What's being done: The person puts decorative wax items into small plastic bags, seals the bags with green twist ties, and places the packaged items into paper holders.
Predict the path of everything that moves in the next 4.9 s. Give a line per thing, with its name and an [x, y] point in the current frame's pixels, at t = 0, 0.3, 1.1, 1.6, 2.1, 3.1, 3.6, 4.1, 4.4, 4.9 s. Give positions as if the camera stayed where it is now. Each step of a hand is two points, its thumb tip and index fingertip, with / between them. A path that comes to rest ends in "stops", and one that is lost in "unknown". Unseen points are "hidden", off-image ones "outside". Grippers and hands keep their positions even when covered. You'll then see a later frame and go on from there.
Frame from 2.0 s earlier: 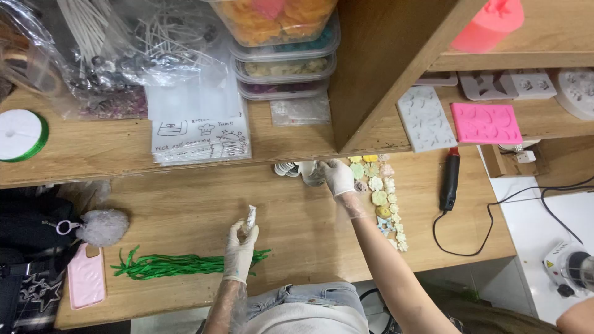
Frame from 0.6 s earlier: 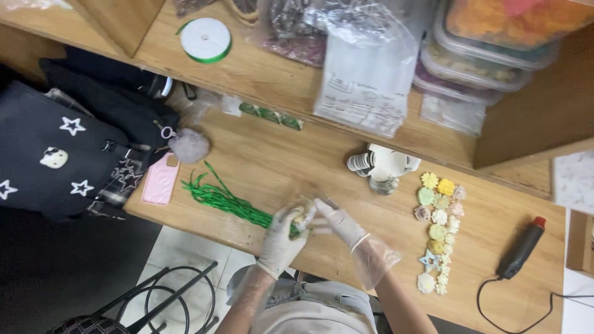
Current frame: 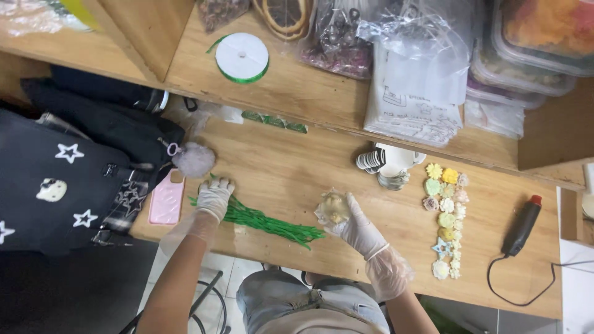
small printed plastic bag: [332, 211] [338, 200] [298, 179] [292, 185] [317, 212] [373, 223] [387, 229] [378, 242] [378, 247] [359, 264]
round cream wax piece: [332, 208] [340, 196] hidden hidden hidden [428, 271] [494, 302] [468, 295] [419, 279] [418, 223]
left hand: [225, 191]/[232, 180] [222, 204]/[226, 201] [289, 186]/[294, 149] [298, 194]/[297, 169] [301, 203]/[315, 181] [368, 223]/[347, 174] [424, 266]/[369, 185] [404, 259]/[381, 202] [418, 257]/[394, 215] [351, 264]/[339, 224]
right hand: [351, 195]/[330, 192] [366, 186]/[337, 180] [318, 210]/[322, 195] [315, 200]/[323, 188] [353, 212]/[352, 205] [420, 221]/[428, 225] [420, 249]/[386, 219] [397, 243]/[365, 220] [393, 241]/[365, 229] [408, 218]/[404, 214]

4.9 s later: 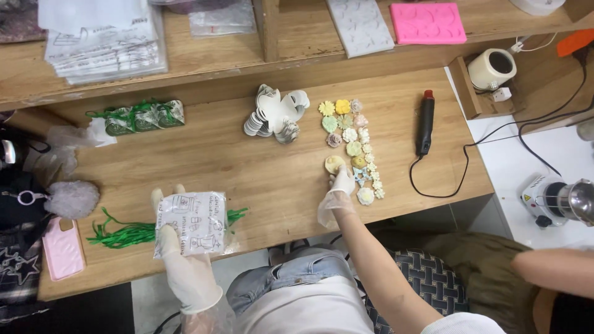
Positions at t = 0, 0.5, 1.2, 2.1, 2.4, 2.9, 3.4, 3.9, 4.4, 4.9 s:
small printed plastic bag: [193, 223] [203, 220] [202, 233] [202, 205] [221, 212] [219, 210] [233, 160] [227, 171] [255, 202] [259, 215]
left hand: [161, 225]/[157, 193] [175, 219]/[175, 190] [175, 232]/[175, 201] [165, 193]/[193, 171] [193, 202]/[216, 194] [191, 200]/[208, 189] [232, 217]/[240, 199] [216, 191]/[229, 181] [240, 197]/[243, 181] [233, 198]/[244, 187]
right hand: [341, 165]/[339, 163] [339, 166]/[340, 164] [340, 172]/[344, 166] [230, 195]/[231, 196] [223, 172]/[221, 170] [228, 168]/[233, 175] [270, 131]/[262, 133] [268, 156]/[265, 166] [268, 157]/[263, 162] [272, 170]/[270, 181]

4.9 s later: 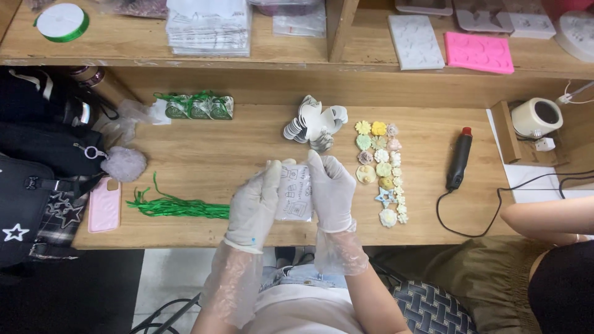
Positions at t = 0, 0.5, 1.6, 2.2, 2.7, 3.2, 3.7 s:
small printed plastic bag: [294, 192] [288, 230] [277, 197] [274, 71] [206, 48] [177, 30] [174, 33]
left hand: [278, 170]/[286, 165] [283, 195]/[275, 215] [260, 175]/[266, 186] [212, 58]/[171, 12] [249, 89]/[222, 51] [257, 100]/[225, 53] [258, 93]/[208, 42]
right hand: [312, 156]/[307, 166] [283, 185]/[286, 192] [296, 153]/[299, 165] [305, 105]/[308, 85] [248, 84]/[213, 54] [183, 57]/[186, 23] [170, 59]/[188, 8]

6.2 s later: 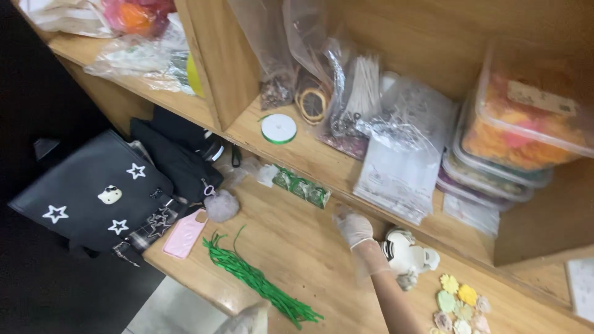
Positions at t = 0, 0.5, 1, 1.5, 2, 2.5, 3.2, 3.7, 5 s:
green leaf-print paper gift box: [318, 196] [327, 202] [323, 254] [282, 314] [269, 326] outside outside outside outside
single green ribbon tie: hidden hidden [333, 238] [313, 312] outside [371, 320] [375, 309] [383, 313] outside
right hand: [333, 219]/[337, 215] [327, 195]/[339, 193] [334, 246]/[338, 249] [318, 320]/[320, 309] [303, 323]/[331, 300] [436, 322]/[429, 320] outside/[387, 326] outside/[401, 333] outside

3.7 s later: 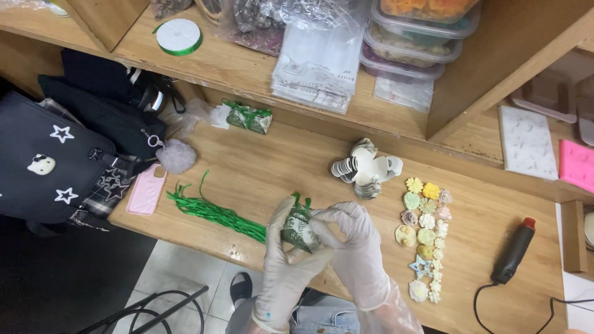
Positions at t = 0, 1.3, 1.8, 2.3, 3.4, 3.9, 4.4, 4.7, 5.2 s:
bundle of green ribbon ties: [232, 220] [232, 220] [232, 220] [232, 220] [232, 220] [232, 220] [232, 220] [232, 220] [254, 229]
green leaf-print paper gift box: [302, 229] [342, 257] [332, 248] [328, 249] [305, 207] stops
single green ribbon tie: [302, 204] [329, 226] [323, 217] [347, 219] [385, 225] [339, 223] [267, 245] [252, 227] hidden
left hand: [326, 247]/[289, 207] [343, 267]/[327, 233] [344, 264]/[326, 229] [336, 258]/[322, 222] [311, 226]/[298, 191] [315, 251]/[317, 254] [252, 227]/[255, 229] [223, 210]/[224, 212] [213, 218]/[210, 216]
right hand: [317, 226]/[320, 216] [343, 244]/[343, 224] [339, 236]/[341, 225] [374, 209]/[379, 203] [407, 223]/[404, 222] [357, 215]/[349, 211] [273, 261]/[278, 246] [286, 262]/[285, 261] [303, 251]/[310, 250]

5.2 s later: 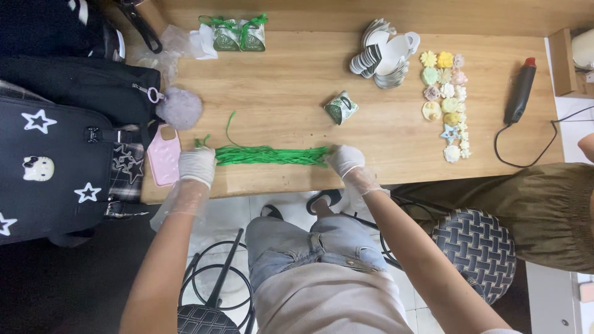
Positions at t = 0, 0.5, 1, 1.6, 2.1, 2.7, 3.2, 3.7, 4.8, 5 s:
bundle of green ribbon ties: [266, 155] [263, 160] [251, 156] stops
green leaf-print paper gift box: [341, 108] [341, 108] [341, 108] [341, 108] [327, 110] [330, 140] [337, 133] [341, 122] [340, 130] [345, 129]
left hand: [215, 160]/[209, 159] [208, 145]/[212, 136] [203, 149]/[204, 148] [224, 159]/[224, 145] [308, 180]/[304, 173] [316, 151]/[311, 146] [322, 151]/[317, 148] [324, 135]/[318, 122] [331, 148]/[325, 142] [333, 146]/[332, 139]
right hand: [324, 159]/[328, 155] [310, 157]/[317, 131] [292, 162]/[288, 149] [313, 144]/[315, 131] [328, 111]/[332, 104] [330, 142]/[331, 142] [336, 140]/[339, 137] [363, 124]/[359, 113] [344, 130]/[344, 127] [347, 131]/[341, 126]

